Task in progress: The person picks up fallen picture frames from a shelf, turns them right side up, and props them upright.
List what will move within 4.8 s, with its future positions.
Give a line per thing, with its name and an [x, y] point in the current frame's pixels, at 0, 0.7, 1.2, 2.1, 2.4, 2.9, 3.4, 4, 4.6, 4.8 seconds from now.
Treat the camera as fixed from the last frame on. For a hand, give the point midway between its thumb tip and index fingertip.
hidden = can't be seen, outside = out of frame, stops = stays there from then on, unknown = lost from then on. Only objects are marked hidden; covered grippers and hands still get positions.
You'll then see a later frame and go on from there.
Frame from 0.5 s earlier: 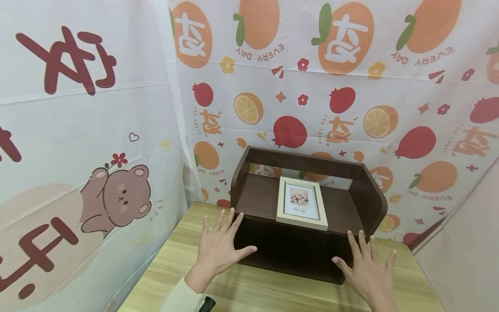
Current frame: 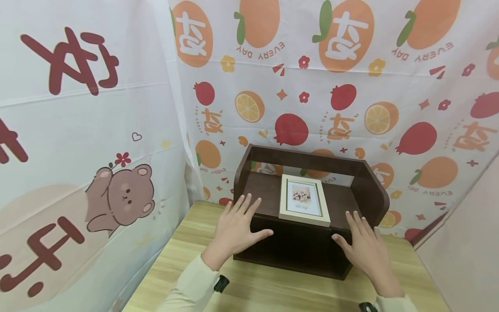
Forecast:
cream wooden picture frame: [303, 199] [303, 199] [303, 199] [303, 200] [303, 199] [304, 197] [305, 194] [305, 190] [307, 185] [308, 185]
left hand: [253, 216] [268, 195] [269, 194] [272, 202] [272, 201] [272, 201] [272, 198] [272, 196] [273, 193] [274, 192]
right hand: [327, 224] [317, 202] [313, 203] [310, 208] [310, 208] [310, 205] [312, 202] [314, 200] stops

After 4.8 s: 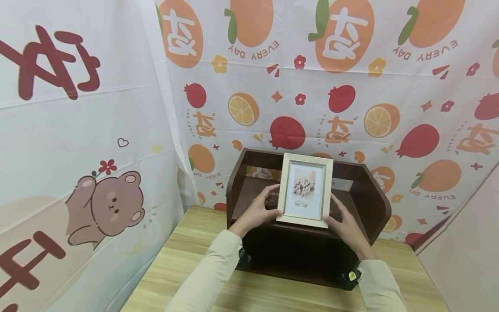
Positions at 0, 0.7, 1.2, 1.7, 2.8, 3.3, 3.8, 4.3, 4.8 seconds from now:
left hand: [269, 199] [269, 199] [269, 201] [267, 201] [270, 206] [274, 208] [278, 209] stops
right hand: [315, 204] [316, 205] [317, 208] [318, 210] [321, 203] [319, 199] [317, 196] [325, 182] [303, 174]

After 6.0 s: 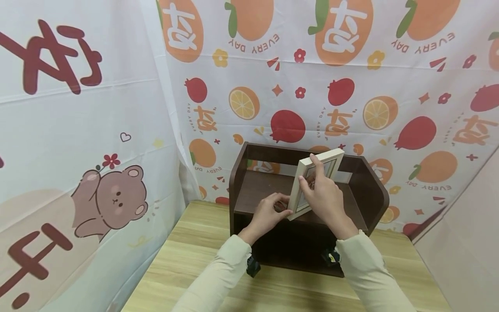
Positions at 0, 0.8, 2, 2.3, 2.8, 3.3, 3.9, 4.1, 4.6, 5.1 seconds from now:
cream wooden picture frame: [314, 183] [320, 182] [329, 183] [329, 183] [330, 182] [330, 182] [322, 182] [320, 181] [314, 181] [313, 180]
left hand: [280, 207] [291, 210] [305, 211] [306, 210] [308, 211] [303, 206] [285, 200] [282, 200] stops
right hand: [292, 167] [304, 169] [320, 170] [321, 169] [324, 170] [324, 169] [312, 168] [307, 168] [297, 169] [296, 169]

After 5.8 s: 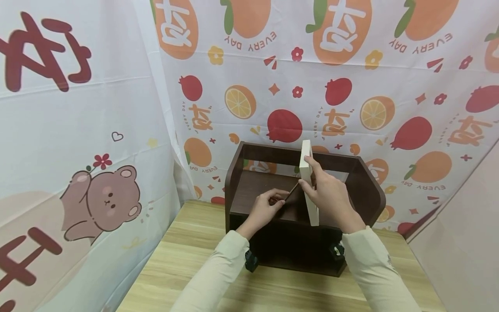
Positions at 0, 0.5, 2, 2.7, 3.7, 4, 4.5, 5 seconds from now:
left hand: [275, 198] [273, 195] [269, 193] [285, 204] [288, 205] [286, 203] [282, 202] [275, 199]
right hand: [290, 170] [287, 167] [286, 164] [287, 164] [285, 164] [284, 163] [281, 162] [278, 159]

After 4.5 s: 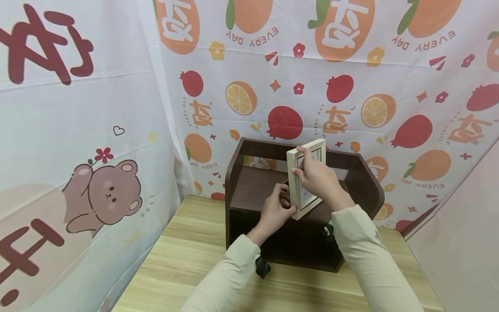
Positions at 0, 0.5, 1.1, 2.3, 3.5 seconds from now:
left hand: [282, 199] [275, 195] [269, 193] [264, 188] [263, 185]
right hand: [281, 159] [278, 156] [294, 151] [311, 150] [314, 150]

